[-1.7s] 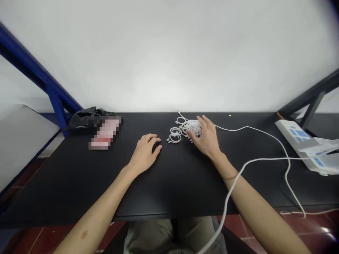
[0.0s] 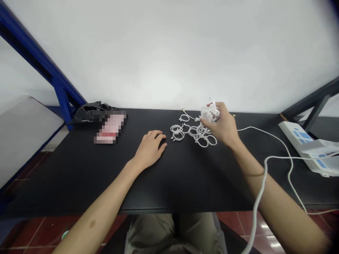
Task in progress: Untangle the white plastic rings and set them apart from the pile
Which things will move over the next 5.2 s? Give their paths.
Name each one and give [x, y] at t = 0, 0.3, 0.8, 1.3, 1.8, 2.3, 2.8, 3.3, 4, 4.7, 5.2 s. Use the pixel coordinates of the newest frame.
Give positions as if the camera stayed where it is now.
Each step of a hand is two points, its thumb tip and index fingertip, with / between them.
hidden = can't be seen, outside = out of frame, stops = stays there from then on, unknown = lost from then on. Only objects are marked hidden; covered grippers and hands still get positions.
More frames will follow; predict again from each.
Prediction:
pile of white plastic rings: [209, 115] [202, 108] [195, 117] [185, 129] [183, 126] [185, 126] [186, 127] stops
left hand: [165, 143]/[166, 138] [165, 143]/[166, 138] [165, 143]/[166, 138] [165, 143]/[167, 138] [172, 130]/[166, 120] [182, 131]/[181, 119] [188, 132]/[184, 117] [177, 133]/[176, 127] [180, 134]/[182, 133] [179, 132]/[179, 133] [179, 134]/[179, 134]
right hand: [202, 119]/[208, 107] [195, 115]/[200, 102] [191, 115]/[195, 102] [192, 119]/[194, 109] [192, 131]/[197, 119] [188, 133]/[194, 121] [187, 135]/[194, 120] [224, 120]/[210, 118] [199, 130]/[197, 129] [189, 138]/[188, 136] [190, 136]/[191, 135]

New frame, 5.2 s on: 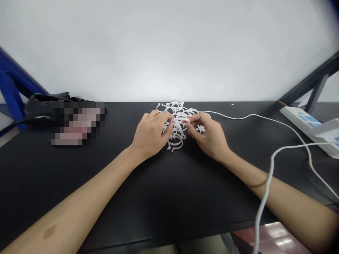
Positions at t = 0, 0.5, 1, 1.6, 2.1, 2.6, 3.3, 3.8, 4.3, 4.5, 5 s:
white plastic ring: [180, 123] [184, 123] [181, 125] [180, 124] [179, 125] [179, 127] [179, 129] [179, 128] [131, 117] [116, 113] [116, 113]
left hand: [172, 123]/[171, 124] [176, 124]/[178, 123] [181, 130]/[175, 117] [179, 132]/[180, 119] [173, 123]/[179, 120] [184, 133]/[181, 118] [185, 135]/[182, 122] [184, 134]/[182, 122] [139, 113]/[139, 102] [158, 127]/[167, 123] [167, 124]/[166, 125]
right hand: [186, 125]/[188, 124] [190, 124]/[190, 121] [188, 129]/[184, 121] [188, 127]/[185, 117] [186, 127]/[184, 118] [186, 125]/[187, 123] [187, 128]/[183, 125] [187, 126]/[184, 124] [178, 143]/[174, 136] [179, 141]/[176, 135] [181, 136]/[178, 128]

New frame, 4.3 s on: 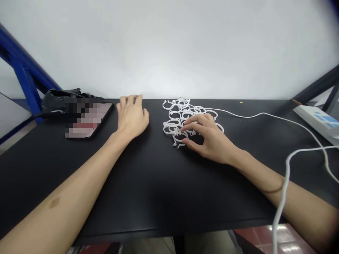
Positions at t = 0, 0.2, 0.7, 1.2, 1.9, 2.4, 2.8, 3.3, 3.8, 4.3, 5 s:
white plastic ring: [139, 112] [124, 108] stops
white plastic ring: hidden hidden hidden [181, 117] [183, 127] [183, 124] [183, 126] [167, 113] [145, 113] [127, 113] [127, 113]
white plastic ring: hidden hidden hidden hidden hidden hidden hidden hidden [169, 132] [169, 128] [176, 130]
left hand: [146, 110]/[146, 98] [164, 124]/[174, 120] [174, 121]/[173, 121] [189, 123]/[186, 111] [187, 135]/[193, 115] [187, 130]/[187, 114] [188, 132]/[187, 118] [170, 116]/[170, 102] [154, 113]/[157, 105] [172, 134]/[175, 123] [182, 138]/[182, 124]
right hand: [185, 140]/[181, 133] [186, 138]/[182, 131] [188, 133]/[185, 125] [184, 140]/[185, 123] [190, 130]/[186, 123] [192, 126]/[188, 120] [192, 127]/[190, 123] [189, 129]/[187, 118] [182, 144]/[179, 134] [183, 140]/[182, 132] [190, 130]/[184, 125]

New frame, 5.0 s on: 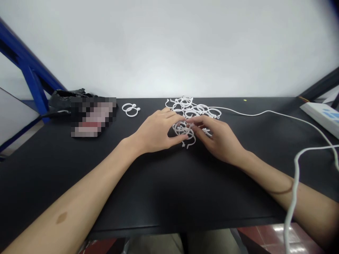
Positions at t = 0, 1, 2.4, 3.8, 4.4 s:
white plastic ring: [181, 128] hidden [128, 109] stops
white plastic ring: hidden hidden [183, 124] [136, 113] [136, 113]
white plastic ring: hidden hidden hidden [180, 122] [185, 117]
left hand: [186, 136]/[186, 122] [151, 112]/[152, 100] [187, 125]/[185, 118] [174, 127]/[183, 118] [189, 126]/[189, 108]
right hand: [194, 128]/[188, 123] [189, 134]/[183, 130] [195, 125]/[191, 123] [191, 128]/[189, 128] [192, 129]/[189, 125]

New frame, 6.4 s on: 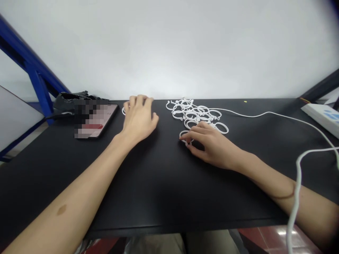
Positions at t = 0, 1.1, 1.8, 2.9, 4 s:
white plastic ring: [186, 137] [183, 132] [183, 131] [143, 107] [143, 107]
left hand: [155, 113]/[155, 102] [189, 139]/[183, 131] [188, 137]/[186, 127] [186, 139]/[185, 124] [188, 144]/[188, 129]
right hand: [188, 145]/[180, 142] [193, 132]/[187, 127] [194, 131]/[189, 126] [193, 133]/[187, 133] [192, 132]/[191, 132]

